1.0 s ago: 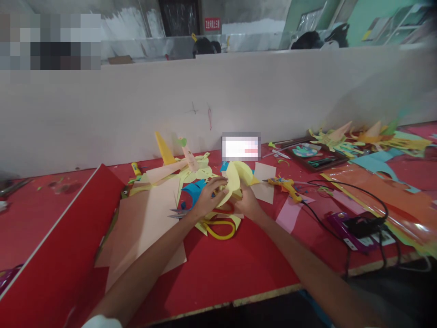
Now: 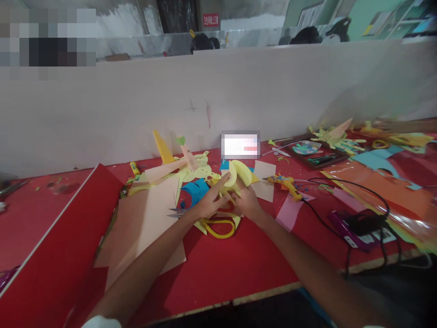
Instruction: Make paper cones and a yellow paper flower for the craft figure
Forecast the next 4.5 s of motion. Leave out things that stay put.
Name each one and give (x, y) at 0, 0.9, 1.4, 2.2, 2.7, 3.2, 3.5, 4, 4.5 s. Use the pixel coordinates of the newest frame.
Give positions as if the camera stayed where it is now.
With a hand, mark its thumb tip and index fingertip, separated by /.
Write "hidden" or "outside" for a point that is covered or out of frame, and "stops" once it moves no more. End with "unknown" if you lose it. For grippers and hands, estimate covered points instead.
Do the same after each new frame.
left hand: (232, 197)/(235, 179) (218, 181)/(219, 172) (216, 181)/(216, 169) (217, 181)/(215, 166) (216, 181)/(214, 167) (217, 182)/(214, 166) (217, 181)/(215, 167) (217, 179)/(210, 163) (226, 188)/(232, 184)
right hand: (229, 191)/(227, 174) (239, 181)/(236, 169) (241, 181)/(239, 166) (241, 182)/(239, 164) (242, 183)/(238, 166) (242, 183)/(239, 165) (242, 183)/(239, 165) (242, 183)/(239, 166) (239, 179)/(231, 171)

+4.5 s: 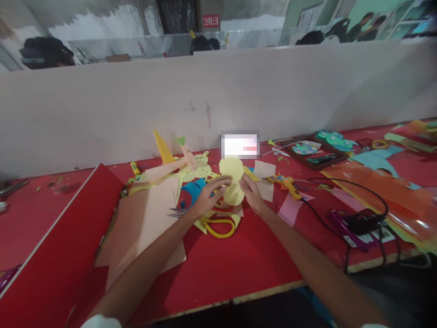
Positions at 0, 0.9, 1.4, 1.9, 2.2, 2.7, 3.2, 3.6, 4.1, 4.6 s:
yellow paper flower: (232, 181) (229, 187) (232, 188) (231, 192) (235, 182) (242, 178) (243, 178) (241, 185) (234, 187) (236, 187)
scissors with red and yellow handles: (206, 217) (206, 217) (206, 217) (206, 217) (206, 217) (205, 217) (204, 220) (182, 209) (179, 221) (206, 206)
left hand: (226, 188)/(232, 184) (226, 186)/(227, 179) (223, 184)/(223, 186) (226, 187)/(225, 187) (224, 190)/(227, 190) (221, 218)/(230, 211) (219, 225)/(229, 219) (191, 227)/(196, 230) (184, 236)/(189, 241) (221, 233)/(226, 231)
right hand: (239, 179)/(230, 172) (232, 184)/(230, 173) (232, 184)/(231, 176) (230, 188)/(225, 177) (241, 179)/(237, 172) (247, 176)/(245, 169) (247, 175)/(245, 168) (243, 177)/(239, 174) (233, 187)/(228, 187) (214, 212)/(214, 221)

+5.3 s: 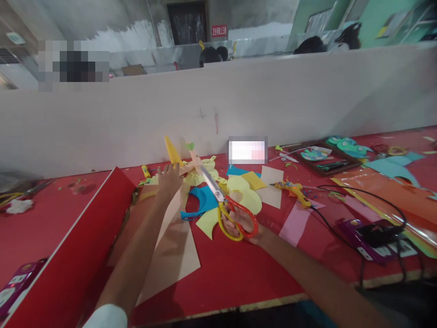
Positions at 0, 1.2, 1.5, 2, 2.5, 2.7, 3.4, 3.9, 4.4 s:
scissors with red and yellow handles: (225, 204) (272, 180) (282, 176) (279, 179) (280, 177) (272, 178) (245, 190) (233, 208) (230, 212)
long peach paper cone: (176, 172) (238, 188) (242, 184) (243, 178) (240, 180) (235, 189) (196, 163) (177, 154) (179, 151)
left hand: (182, 175)/(179, 164) (223, 188)/(222, 189) (204, 186)/(197, 194) (222, 184)/(223, 180) (202, 172)/(204, 173) (221, 185)/(221, 172) (199, 154)/(200, 149) (174, 135)/(174, 136) (184, 138)/(181, 131)
right hand: (229, 213)/(228, 220) (254, 180)/(257, 188) (263, 175)/(266, 183) (265, 176)/(268, 179) (262, 175)/(263, 181) (252, 181)/(254, 187) (249, 191)/(239, 206) (237, 215)/(232, 226) (230, 224)/(236, 231)

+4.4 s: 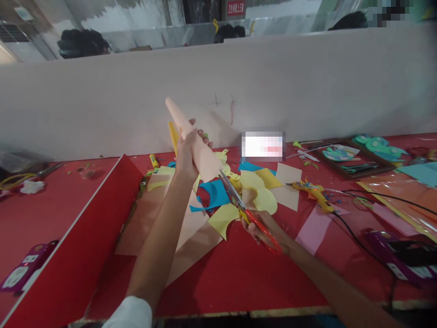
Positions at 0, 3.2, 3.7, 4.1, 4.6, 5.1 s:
long peach paper cone: (193, 140) (197, 134) (195, 133) (197, 132) (194, 131) (200, 132)
left hand: (200, 126)/(195, 117) (211, 124)/(195, 119) stops

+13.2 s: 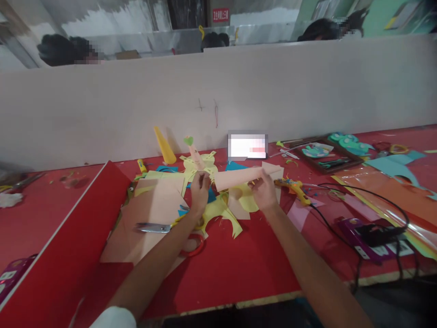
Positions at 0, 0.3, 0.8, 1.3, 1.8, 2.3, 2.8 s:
right hand: (260, 168)/(260, 173) (251, 174)/(253, 172) (248, 175)/(248, 171) (250, 174)/(254, 174) (248, 177)/(255, 177) (247, 176)/(249, 175) (246, 177)/(252, 175)

